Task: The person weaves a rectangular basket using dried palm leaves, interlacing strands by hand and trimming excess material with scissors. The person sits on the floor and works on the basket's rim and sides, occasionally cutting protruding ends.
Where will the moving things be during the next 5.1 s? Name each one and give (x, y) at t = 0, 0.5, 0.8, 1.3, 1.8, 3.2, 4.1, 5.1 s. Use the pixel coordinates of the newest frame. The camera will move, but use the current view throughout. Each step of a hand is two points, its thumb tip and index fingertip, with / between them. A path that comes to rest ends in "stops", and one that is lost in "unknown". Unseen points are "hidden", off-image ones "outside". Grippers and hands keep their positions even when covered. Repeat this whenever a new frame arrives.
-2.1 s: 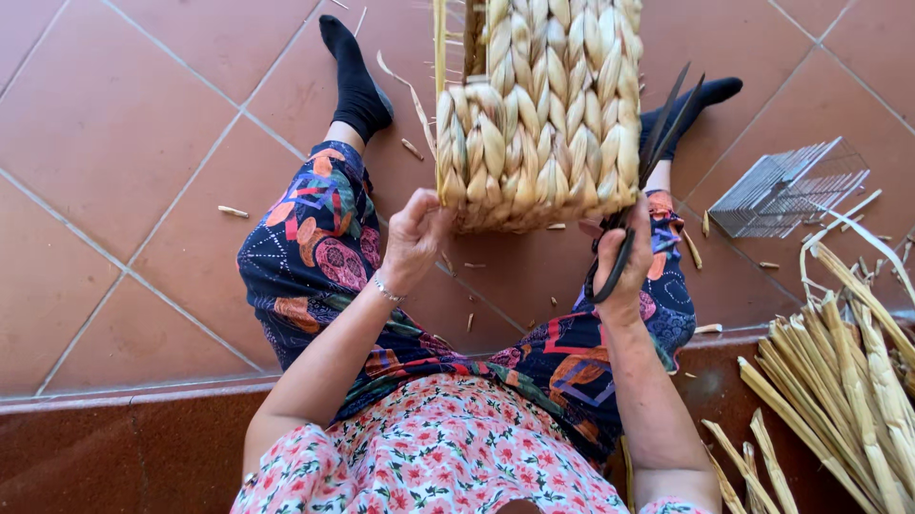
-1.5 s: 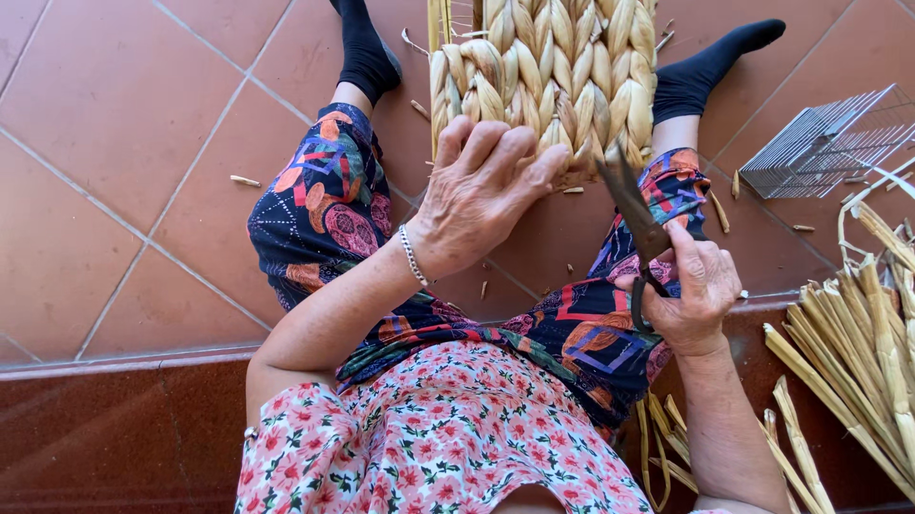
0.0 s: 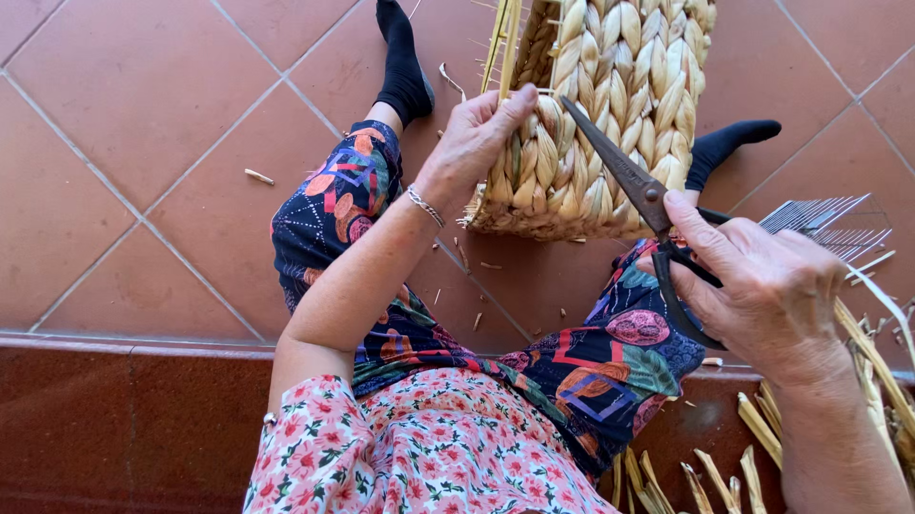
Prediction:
woven rectangular basket: (593, 121) (597, 103) (595, 107) (577, 190) (575, 237) (573, 241) (571, 228) (571, 226)
large black scissors: (655, 211) (646, 198) (669, 228) (681, 268) hidden hidden hidden hidden
left hand: (525, 95)/(537, 113) (528, 103)/(540, 108) (537, 118)/(548, 107) (507, 161)/(517, 152) (537, 199)/(526, 179) (559, 265)/(592, 239) (514, 262)/(539, 241) (524, 264)/(537, 223)
right hand: (657, 266)/(670, 200) (681, 256)/(670, 186) (674, 277)/(699, 199) (692, 209)/(703, 203) (629, 212)/(619, 203) (631, 315)/(644, 308) (575, 274)/(587, 254) (548, 280)/(556, 253)

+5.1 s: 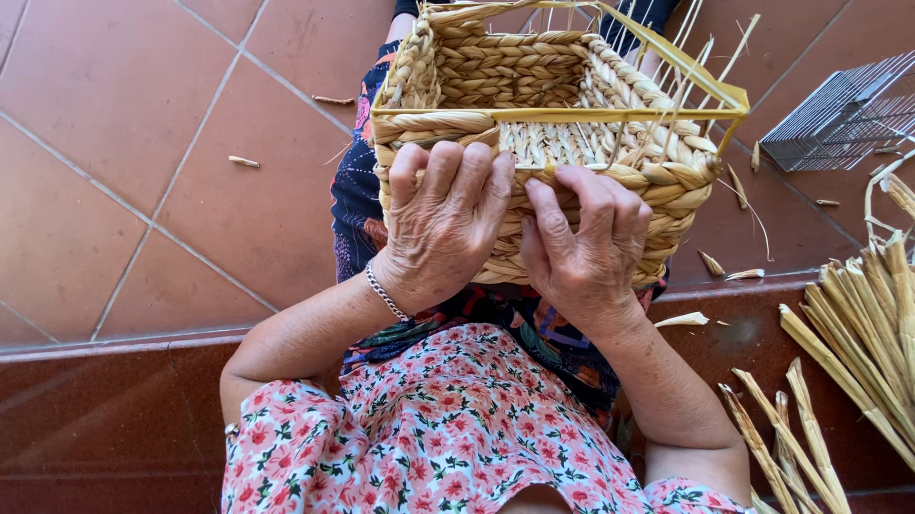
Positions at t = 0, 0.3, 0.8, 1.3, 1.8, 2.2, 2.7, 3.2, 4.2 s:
woven rectangular basket: (546, 143) (549, 140) (548, 142) (517, 166) (512, 132) (461, 86) (324, 71) (358, 37) (555, 144)
large black scissors: hidden hidden hidden hidden hidden hidden (597, 167) (583, 169) (702, 218)
thin leaf sliver: hidden hidden hidden hidden (631, 210) (600, 188) (572, 169) (561, 163) hidden
left hand: (496, 201)/(500, 147) (501, 195)/(518, 156) (493, 218)/(521, 171) (478, 192)/(488, 154) (471, 151)/(461, 99) (378, 88)/(367, 43) (203, 25)/outside (189, 52)/(169, 10) (512, 175)/(528, 127)
right hand: (533, 214)/(533, 180) (542, 204)/(541, 173) (545, 210)/(537, 183) (670, 280)/(677, 271) (631, 232)/(626, 210) (628, 186)/(623, 170) (549, 181)/(571, 164) (554, 186)/(594, 171) (660, 256)/(682, 213)

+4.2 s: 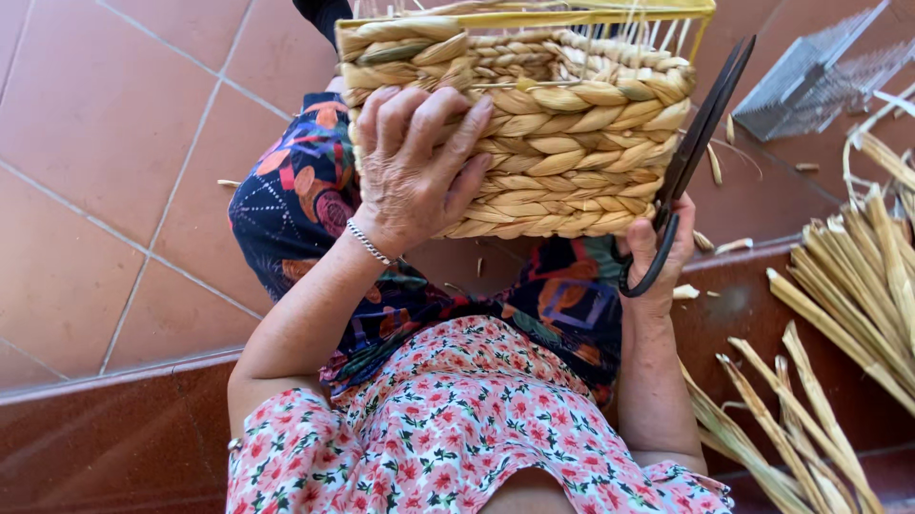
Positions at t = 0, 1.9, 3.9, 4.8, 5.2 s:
woven rectangular basket: (518, 121) (473, 182) stops
large black scissors: (675, 183) (689, 244) hidden (736, 478) (758, 489)
dried palm leaf strand: (649, 407) (649, 407) (649, 407) (639, 432) (655, 405)
left hand: (475, 154)/(483, 102) (505, 46)/(510, 38) (550, 388)/(579, 373) (636, 375)/(641, 370) (625, 376)/(628, 371)
right hand: (636, 224)/(657, 182) (660, 262)/(689, 242) unknown

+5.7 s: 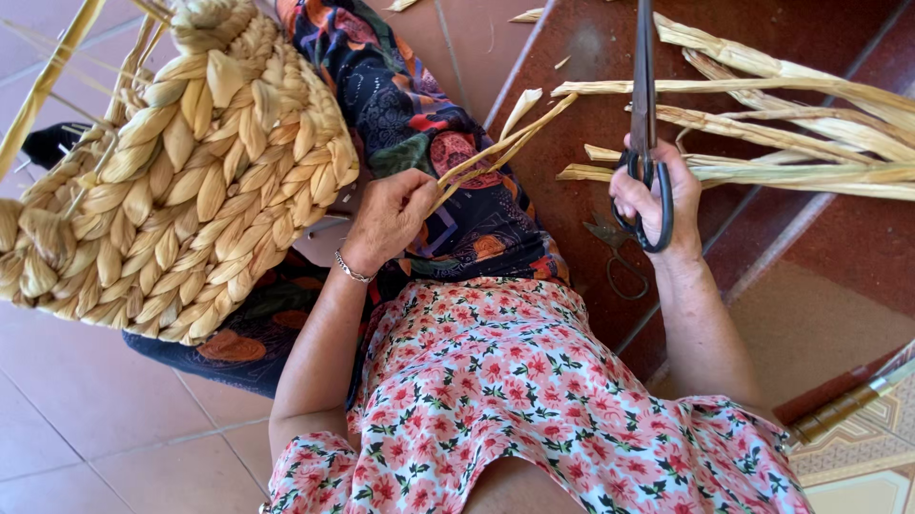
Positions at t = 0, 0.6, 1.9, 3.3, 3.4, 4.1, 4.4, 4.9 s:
woven rectangular basket: (172, 178) (172, 178) (172, 178) (172, 178) (172, 178) (172, 178) (172, 178) (152, 149)
large black scissors: (642, 143) (608, 196) (597, 172) (574, 159) stops
dried palm leaf strand: (497, 150) (493, 132) (484, 139) (420, 196) (391, 221) (259, 72) (153, 40) (74, 22)
left hand: (431, 186)/(434, 192) (417, 171)/(418, 174) (402, 196)/(402, 191) (380, 214)/(397, 212) (360, 223)/(375, 215) (157, 300)/(130, 304) outside (112, 57)/(135, 52)
right hand: (617, 177)/(631, 142) (641, 213)/(583, 200) (622, 182)/(577, 178) (397, 231)/(384, 206) (356, 225)/(343, 205) (262, 56)/(257, 44) (166, 34)/(173, 30) (134, 24)/(138, 24)

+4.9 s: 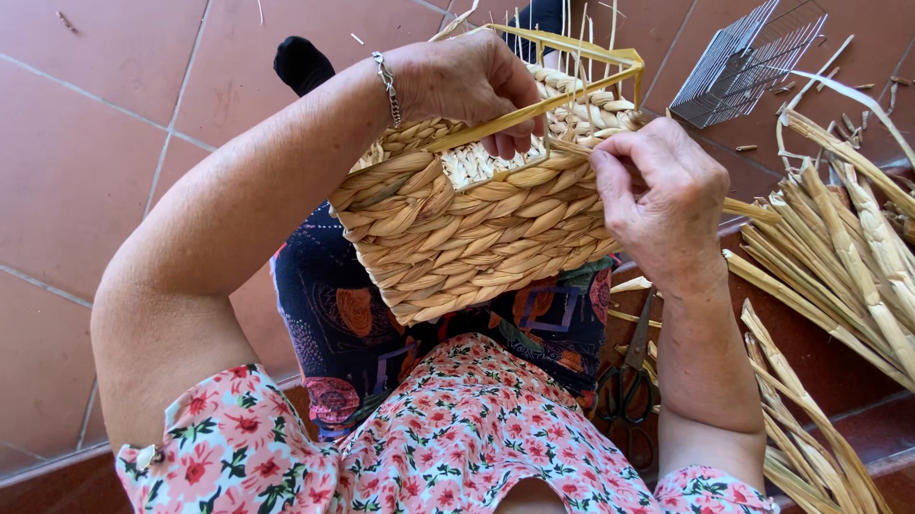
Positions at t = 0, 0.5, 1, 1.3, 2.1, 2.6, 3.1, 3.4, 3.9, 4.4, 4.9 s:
dried palm leaf strand: (650, 176) (648, 164) (646, 153) (616, 141) (636, 146) (596, 227) (579, 190) (571, 165) (542, 131) (570, 122) (567, 128)
left hand: (532, 126)/(539, 131) (535, 136)/(534, 141) (550, 126)/(567, 131) (542, 136)/(567, 124) (532, 147)/(537, 148) (536, 151)/(549, 141) (530, 135)/(544, 140) (517, 107)/(547, 101) (524, 132)/(545, 125) (530, 138)/(537, 144) (532, 126)/(540, 130)
right hand: (596, 148)/(601, 151) (587, 145)/(594, 143) (674, 154)/(678, 161) (619, 133)/(625, 140) (592, 136)/(605, 128) (609, 235)/(594, 213) (578, 205)/(588, 197) (596, 181)/(607, 199) (528, 126)/(557, 146) (603, 168)/(609, 162) (556, 187)/(538, 161)

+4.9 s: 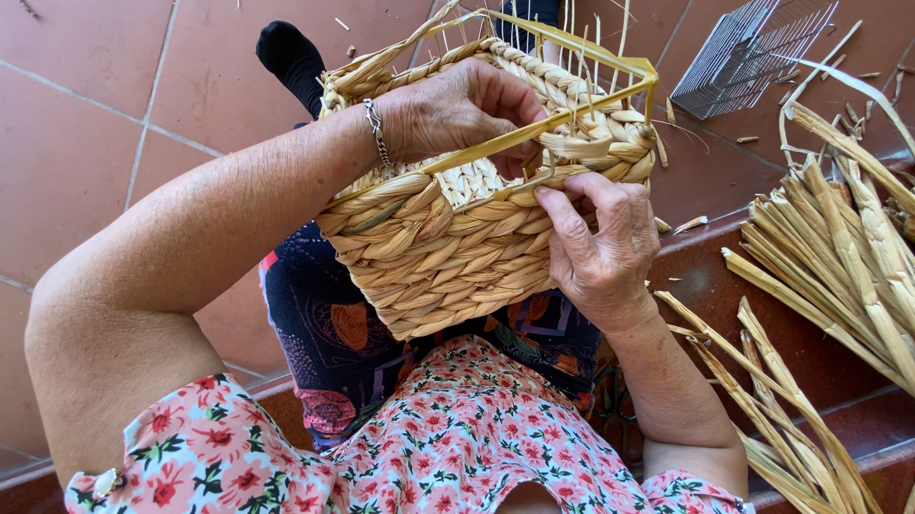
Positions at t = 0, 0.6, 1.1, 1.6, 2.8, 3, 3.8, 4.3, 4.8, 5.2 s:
woven rectangular basket: (480, 186) (481, 186) (480, 185) (483, 186) (496, 196) stops
dried palm leaf strand: (572, 148) (552, 156) (554, 150) (545, 166) (548, 175) (548, 185) (548, 204) (539, 226) (543, 235) (542, 244)
left hand: (534, 145)/(543, 147) (540, 129)/(542, 130) (532, 156)/(549, 142) (528, 133)/(552, 137) (544, 189)/(545, 147) (543, 183)/(541, 151) (571, 135)/(569, 120) (564, 190)/(555, 152) (541, 184)/(557, 146) (560, 161)/(557, 153)
right hand: (559, 209)/(541, 187) (560, 212)/(544, 188) (532, 202)/(552, 197) (556, 221)/(567, 225) (550, 231)/(568, 255) (549, 239)/(567, 265) (548, 241)/(564, 263) (539, 269)/(555, 292) (543, 283)/(562, 306) (539, 311)/(555, 309)

